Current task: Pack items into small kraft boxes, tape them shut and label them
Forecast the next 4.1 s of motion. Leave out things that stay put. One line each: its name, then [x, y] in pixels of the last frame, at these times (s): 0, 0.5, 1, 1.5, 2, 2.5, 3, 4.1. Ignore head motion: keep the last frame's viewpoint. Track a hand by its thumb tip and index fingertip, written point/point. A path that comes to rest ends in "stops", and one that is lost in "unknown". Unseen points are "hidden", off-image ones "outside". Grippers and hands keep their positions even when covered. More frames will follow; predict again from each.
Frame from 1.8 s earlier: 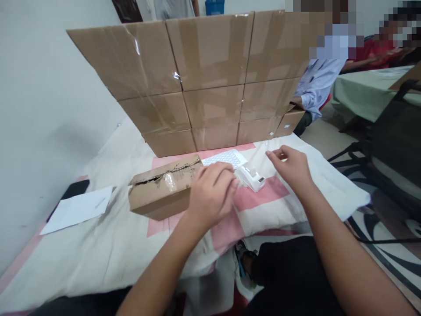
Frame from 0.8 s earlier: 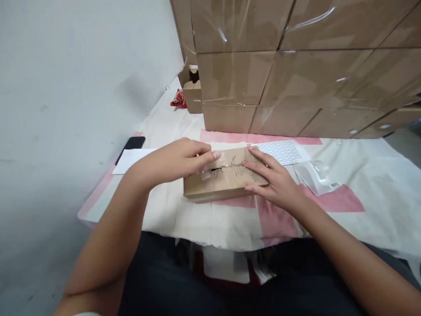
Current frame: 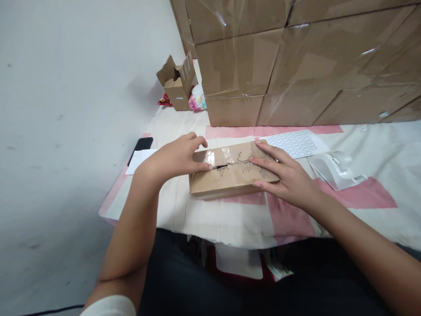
small kraft box with black scribbles: [230, 169] [233, 171] [230, 179] [234, 189] [233, 197] [229, 184] [221, 176] [214, 174]
sheet of blue-bordered labels: [293, 144] [293, 144] [293, 144] [293, 144] [293, 144] [294, 131] [299, 194] [295, 247]
strip of clear tape: [209, 160] [208, 161] [215, 164] [223, 174] [219, 178] [212, 172] hidden hidden
left hand: [213, 167]/[207, 150] [219, 176]/[215, 159] [219, 175]/[222, 156] [233, 173]/[233, 166] [229, 176]/[232, 171] [221, 169]/[218, 164] [219, 171]/[220, 167] [310, 249]/[303, 215]
right hand: [253, 181]/[247, 160] [259, 186]/[260, 145] [268, 210]/[269, 154] [331, 174]/[315, 152] [311, 149]/[305, 146] [315, 127]/[316, 121] [339, 187]/[342, 153] [322, 236]/[310, 189]

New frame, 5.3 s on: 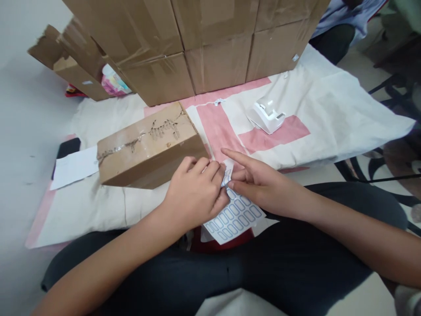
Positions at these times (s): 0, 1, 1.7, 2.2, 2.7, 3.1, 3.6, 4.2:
small kraft box with black scribbles: [150, 147] [150, 147] [150, 147] [150, 147] [150, 147] [150, 147] [157, 156] [155, 160]
sheet of blue-bordered labels: [232, 209] [229, 198] [239, 171] [226, 114] [225, 125] stops
small label sticker: hidden hidden hidden hidden [182, 189] [208, 186] [205, 153] hidden
left hand: [224, 186]/[222, 168] [222, 179]/[216, 184] [201, 160]/[201, 170] [173, 170]/[177, 181] [171, 187]/[171, 190] [197, 185]/[188, 191] [136, 141]/[138, 127] [136, 148]/[140, 126]
right hand: [230, 185]/[217, 150] [229, 179]/[214, 149] [250, 148]/[236, 128] [227, 107]/[231, 104] [199, 157]/[194, 175] [207, 188]/[206, 172] [213, 154]/[201, 131] [186, 174]/[173, 152]

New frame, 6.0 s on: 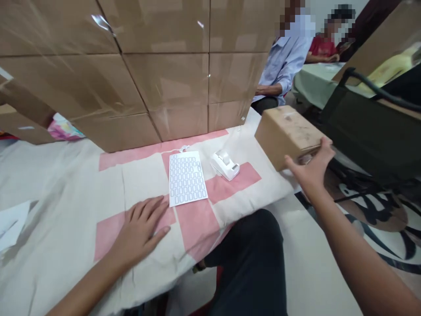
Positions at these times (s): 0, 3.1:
red snack packet: [5, 137] outside
left hand: [163, 225]/[168, 204] outside
right hand: [286, 154]/[330, 131] [59, 137]/[64, 139]

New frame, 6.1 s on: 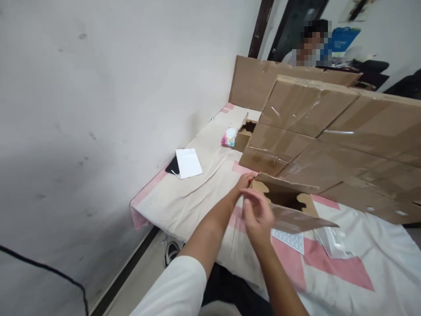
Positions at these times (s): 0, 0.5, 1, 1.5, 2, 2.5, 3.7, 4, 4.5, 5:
small kraft box with torn flap edges: [286, 206] [341, 238] [317, 240] [279, 246] [281, 239] [274, 243] [274, 248] [262, 223] [257, 218] [254, 218]
red snack packet: [251, 182] [269, 198] [250, 167] [277, 230] [267, 212] [264, 252] [246, 215] [246, 215] [246, 215] hidden
left hand: [259, 175]/[258, 172] [263, 211]/[261, 191] [255, 186]/[244, 164] [261, 230]/[288, 226] [253, 209]/[282, 227] [249, 250]/[269, 253] [220, 227]/[235, 209] [236, 232]/[257, 216] [242, 234]/[256, 223] [251, 235]/[268, 225]
right hand: [246, 198]/[244, 189] [346, 250]/[346, 242] [360, 260]/[364, 249] [306, 237]/[306, 228] [309, 238]/[309, 230] [303, 236]/[300, 226] [299, 310]/[312, 265] [287, 238]/[303, 219] [289, 235]/[299, 213] [292, 234]/[282, 223]

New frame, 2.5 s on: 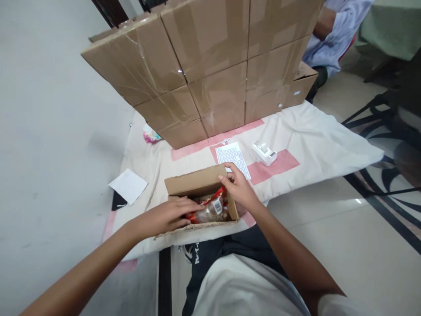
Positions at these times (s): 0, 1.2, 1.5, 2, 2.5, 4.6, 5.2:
small kraft box with torn flap edges: [201, 200] [185, 211] [184, 194] [187, 189] [189, 190] [184, 164] [184, 164]
red snack packet: [209, 208] [187, 192] [187, 192] [187, 192] hidden hidden hidden
left hand: [189, 220]/[205, 209] [123, 239]/[152, 204] [175, 215]/[167, 196] [189, 209]/[190, 193] [194, 205]/[195, 188] [271, 163]/[262, 142] [271, 161]/[260, 143]
right hand: [219, 176]/[219, 169] [222, 237]/[214, 200] [213, 187]/[212, 163] [213, 183]/[207, 162] [214, 180]/[203, 178] [274, 152]/[278, 158] [271, 158]/[283, 166]

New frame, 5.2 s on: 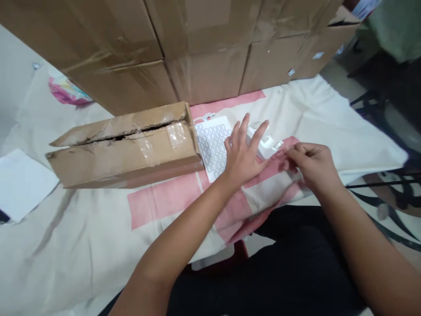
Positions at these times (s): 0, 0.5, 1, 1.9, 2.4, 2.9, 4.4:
small kraft box with torn flap edges: [128, 149] [128, 149] [128, 149] [141, 143] [141, 143] [142, 143] [146, 143]
strip of clear tape: [283, 151] [260, 133] hidden [57, 145] [17, 145] [17, 149] [78, 139]
left hand: [280, 155]/[267, 123] [270, 120]/[268, 125] unknown
right hand: [280, 149]/[300, 165] [255, 141]/[284, 157] unknown

